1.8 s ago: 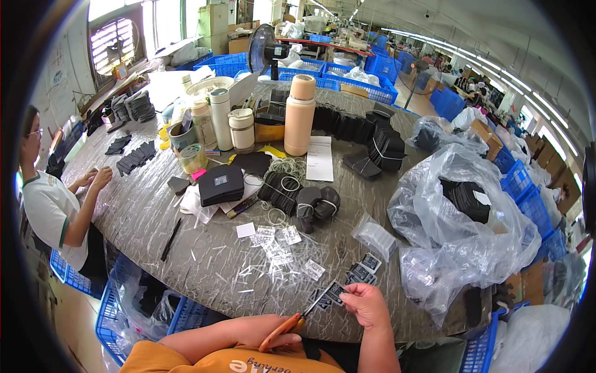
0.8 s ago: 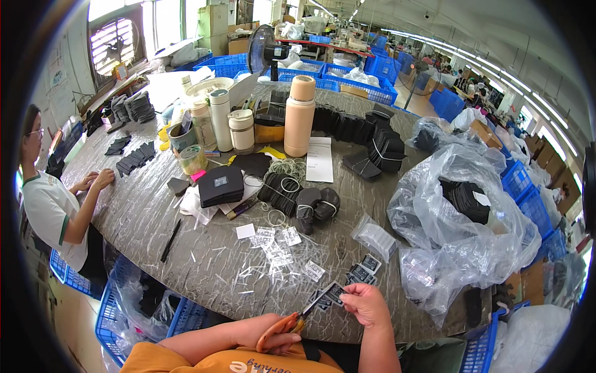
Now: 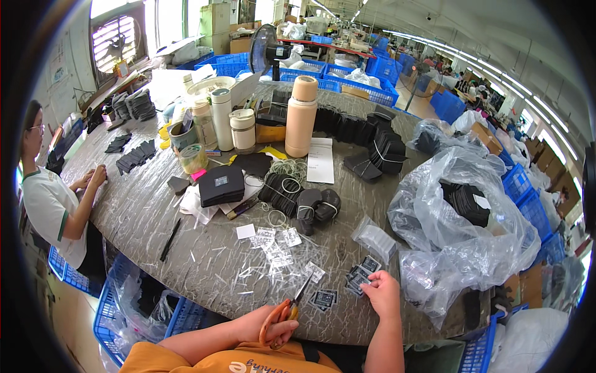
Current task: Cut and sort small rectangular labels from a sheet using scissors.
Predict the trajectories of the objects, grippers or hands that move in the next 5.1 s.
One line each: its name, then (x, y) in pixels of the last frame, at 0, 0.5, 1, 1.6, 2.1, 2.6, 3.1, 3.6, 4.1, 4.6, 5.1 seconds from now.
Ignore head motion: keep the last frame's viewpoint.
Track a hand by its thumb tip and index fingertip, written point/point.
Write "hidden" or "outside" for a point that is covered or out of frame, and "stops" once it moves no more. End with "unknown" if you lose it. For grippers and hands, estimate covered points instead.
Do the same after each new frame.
orange-handled scissors: (292, 307) (293, 305) (294, 312) (295, 320) (296, 320) (295, 320) (296, 320) (296, 319) (293, 312) (286, 297) (283, 296)
small black label: (326, 298) (326, 298) (330, 296) (340, 288) (334, 291) (333, 292) (333, 292) (334, 292) (334, 295) (363, 279) hidden
left hand: (299, 323)/(288, 336) (300, 322)/(289, 335) (300, 327)/(288, 335) (302, 338)/(287, 339) (302, 338)/(286, 342) (301, 339)/(288, 344) (299, 338)/(285, 348) (300, 337)/(283, 347) (299, 330)/(287, 341) (295, 314)/(285, 330) (292, 311)/(294, 315)
right hand: (363, 285)/(370, 280) (339, 298)/(347, 294) (336, 298)/(342, 296) (347, 291)/(351, 285) (340, 294)/(344, 287) (340, 294)/(344, 287) (340, 295)/(343, 288) (340, 295)/(344, 288) (341, 296)/(344, 290) (368, 284)/(375, 279) (328, 302)/(338, 300)

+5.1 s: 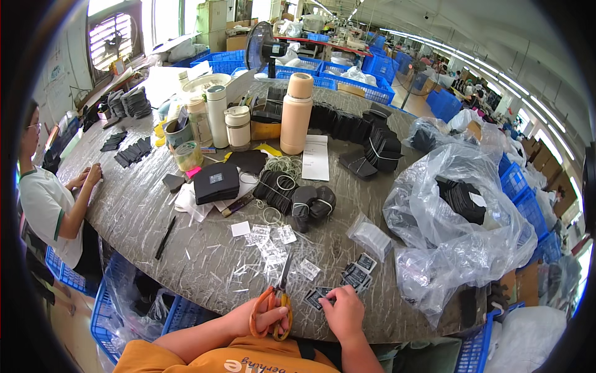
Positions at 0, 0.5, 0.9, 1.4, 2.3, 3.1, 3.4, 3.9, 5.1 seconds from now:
orange-handled scissors: (278, 294) (281, 297) (292, 317) (292, 319) (292, 319) (291, 311) (285, 301) (286, 300) (292, 318)
small black label: (316, 299) (319, 301) (335, 288) (329, 291) (329, 292) (328, 293) (354, 276) hidden hidden
small black label: hidden hidden (316, 301) (316, 301) (316, 301) (316, 301) (316, 301) (315, 298) (329, 291)
left hand: (287, 310)/(290, 313) (290, 316)/(290, 319) (295, 337)/(282, 341) (298, 338)/(283, 341) (296, 339)/(282, 342) (297, 331)/(283, 344) (293, 321)/(284, 335) (292, 320)/(283, 332) (297, 339)/(285, 342)
right hand: (323, 299)/(333, 298) (325, 300)/(333, 299) (344, 283)/(344, 283) (337, 286)/(336, 284) (335, 286)/(335, 284) (334, 286)/(334, 285) (362, 274)/(363, 273) (322, 301)/(332, 295) (335, 293)/(335, 289)

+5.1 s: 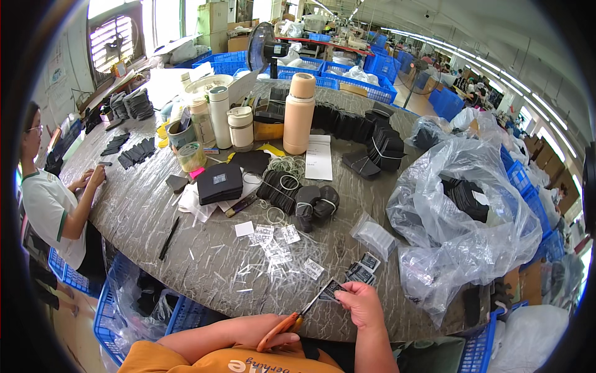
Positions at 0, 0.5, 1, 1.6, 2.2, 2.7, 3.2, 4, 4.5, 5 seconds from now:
orange-handled scissors: (296, 318) (296, 318) (296, 318) (296, 318) (297, 316) (289, 300) (293, 302) (296, 319) stops
small black label: (333, 290) (334, 290) (334, 291) (333, 290) (333, 291) (363, 275) hidden hidden hidden hidden
small black label: (325, 296) (325, 296) (325, 296) (325, 296) (325, 296) (325, 296) (326, 293) (332, 290) (338, 285) (336, 285)
left hand: (301, 338)/(289, 341) (302, 338)/(290, 341) (301, 339)/(291, 341) (300, 339)/(287, 343) (301, 335)/(285, 345) (295, 319)/(293, 326) (299, 322)/(291, 330) (301, 338)/(290, 337) stops
right hand: (339, 292)/(340, 288) (339, 293)/(338, 289) (339, 293)/(338, 289) (338, 293)/(337, 291) (337, 293)/(339, 291) (368, 280)/(377, 274) (334, 297)/(340, 292) (340, 296)/(346, 288) (343, 289)/(350, 281) (340, 289)/(347, 282)

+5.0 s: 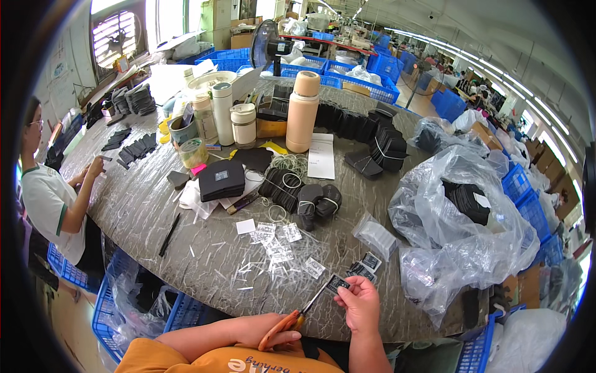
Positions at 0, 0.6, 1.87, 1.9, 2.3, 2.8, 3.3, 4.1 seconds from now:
orange-handled scissors: (298, 315) (298, 314) (297, 311) (296, 310) (268, 290) (242, 269) (210, 239) (190, 241)
small black label: (338, 284) (335, 286) (333, 288) (332, 289) (362, 277) hidden hidden hidden
left hand: (303, 335)/(291, 339) (302, 334)/(290, 338) (302, 333)/(291, 344) (302, 331)/(291, 343) (275, 310)/(261, 311) (237, 282)/(222, 286) (208, 260)/(194, 249) (272, 237)/(268, 224)
right hand: (341, 288)/(348, 281) (338, 290)/(345, 282) (337, 290)/(342, 282) (336, 291)/(341, 283) (363, 283)/(371, 274) (307, 300)/(330, 272) (291, 262)/(313, 234) (454, 289)/(452, 286)

